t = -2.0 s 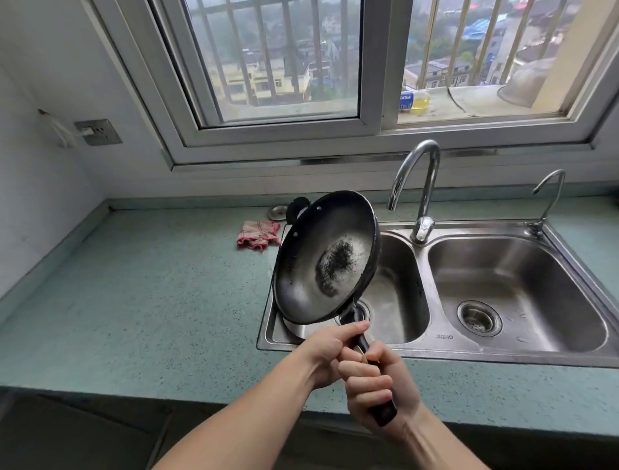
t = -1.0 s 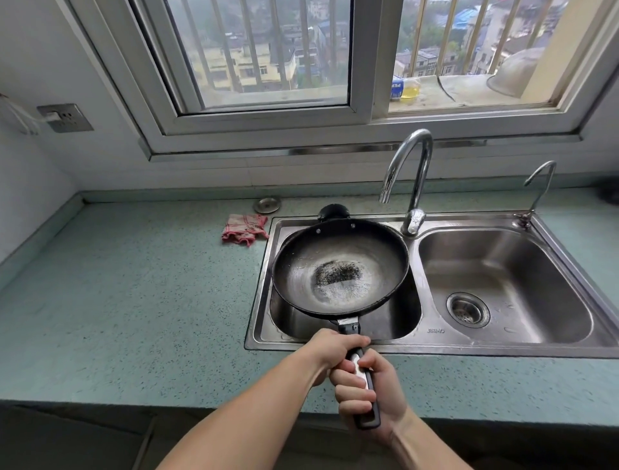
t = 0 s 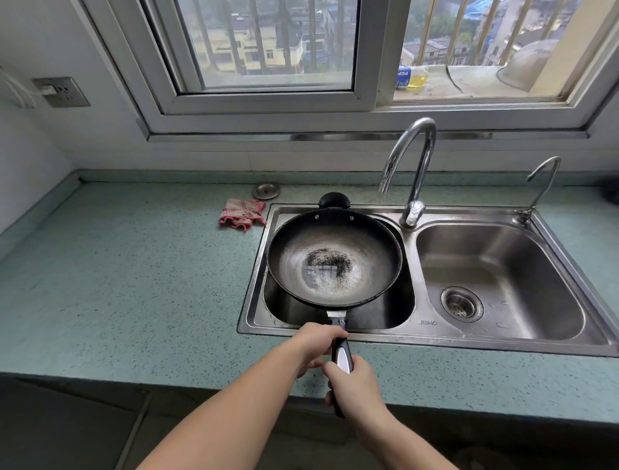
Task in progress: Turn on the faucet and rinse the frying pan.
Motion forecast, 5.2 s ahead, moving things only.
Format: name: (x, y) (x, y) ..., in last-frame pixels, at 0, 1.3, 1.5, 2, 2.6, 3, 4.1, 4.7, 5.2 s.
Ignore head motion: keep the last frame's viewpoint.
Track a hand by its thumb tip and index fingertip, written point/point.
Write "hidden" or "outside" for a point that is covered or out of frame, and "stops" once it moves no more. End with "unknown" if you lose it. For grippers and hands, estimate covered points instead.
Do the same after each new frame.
black frying pan: (335, 262) (335, 264) (334, 264) (334, 266) (332, 262) (336, 262) (347, 267) (348, 261) (346, 254)
left hand: (348, 334)/(348, 337) (343, 348)/(341, 347) (345, 351)/(339, 348) (346, 353)/(330, 346) (339, 340)/(323, 346) (345, 347)/(334, 350) (355, 345)/(345, 352) (371, 338)/(366, 351) (372, 334)/(368, 345)
right hand: (324, 368)/(329, 369) (326, 372)/(322, 374) (330, 376)/(326, 380) (336, 381)/(346, 383) (330, 362)/(348, 372) (335, 361)/(341, 375) (332, 381)/(336, 384) (344, 368)/(341, 373) (350, 363)/(351, 369)

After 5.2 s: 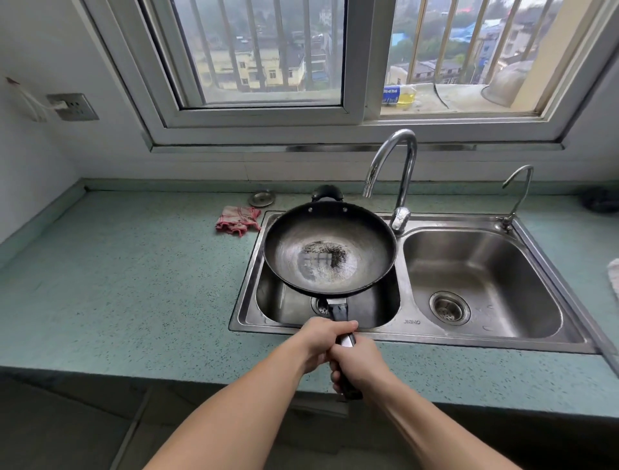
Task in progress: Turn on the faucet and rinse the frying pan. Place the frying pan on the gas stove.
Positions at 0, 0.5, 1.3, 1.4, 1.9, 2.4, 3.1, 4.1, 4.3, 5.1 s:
black frying pan: (330, 252) (324, 288) outside outside outside hidden hidden hidden hidden hidden
left hand: (355, 328)/(351, 338) (374, 365)/(376, 389) outside outside outside unknown
right hand: (333, 354)/(332, 358) (351, 419)/(355, 428) outside outside outside unknown

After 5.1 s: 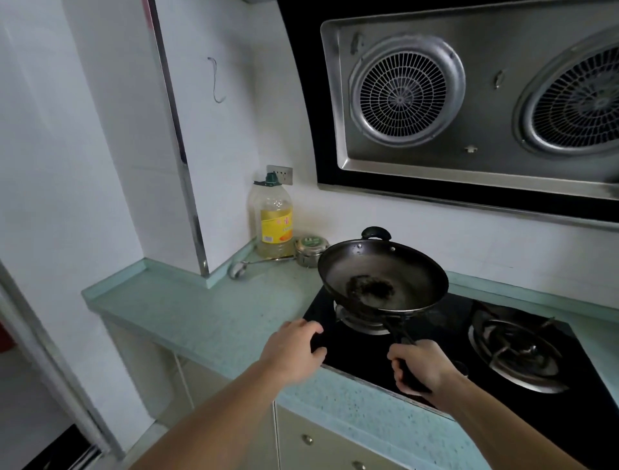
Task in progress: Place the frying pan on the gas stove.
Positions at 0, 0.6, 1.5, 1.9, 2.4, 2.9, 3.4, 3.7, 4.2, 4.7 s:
black frying pan: (382, 279) (383, 267) (375, 270) (366, 270) stops
left hand: (326, 343)/(323, 324) (338, 321)/(334, 307) (358, 334)/(355, 326) (376, 349)/(377, 352) (345, 340)/(342, 329) (358, 343)/(352, 331) (360, 342)/(355, 331) (352, 339)/(352, 328) (353, 342)/(352, 330) (358, 343)/(353, 328)
right hand: (388, 361)/(396, 362) (382, 338)/(388, 336) (382, 321)/(375, 336) (388, 343)/(384, 347) (345, 334)/(340, 336) (358, 338)/(351, 341) (362, 339)/(356, 344) (351, 333)/(345, 340) (353, 333)/(348, 337) (357, 335)/(350, 333)

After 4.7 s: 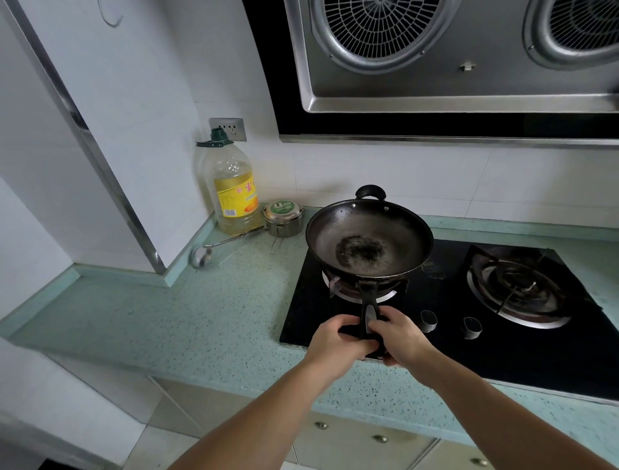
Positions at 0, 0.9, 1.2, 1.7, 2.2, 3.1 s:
left hand: (381, 340)/(367, 319) (394, 341)/(381, 318) (383, 339)/(372, 317) (385, 339)/(373, 317) (382, 339)/(372, 320) (374, 339)/(367, 324)
right hand: (373, 326)/(364, 324) (382, 321)/(370, 324) (376, 324)/(368, 329) (371, 310)/(363, 322) (369, 310)/(361, 319) (367, 327)/(361, 339)

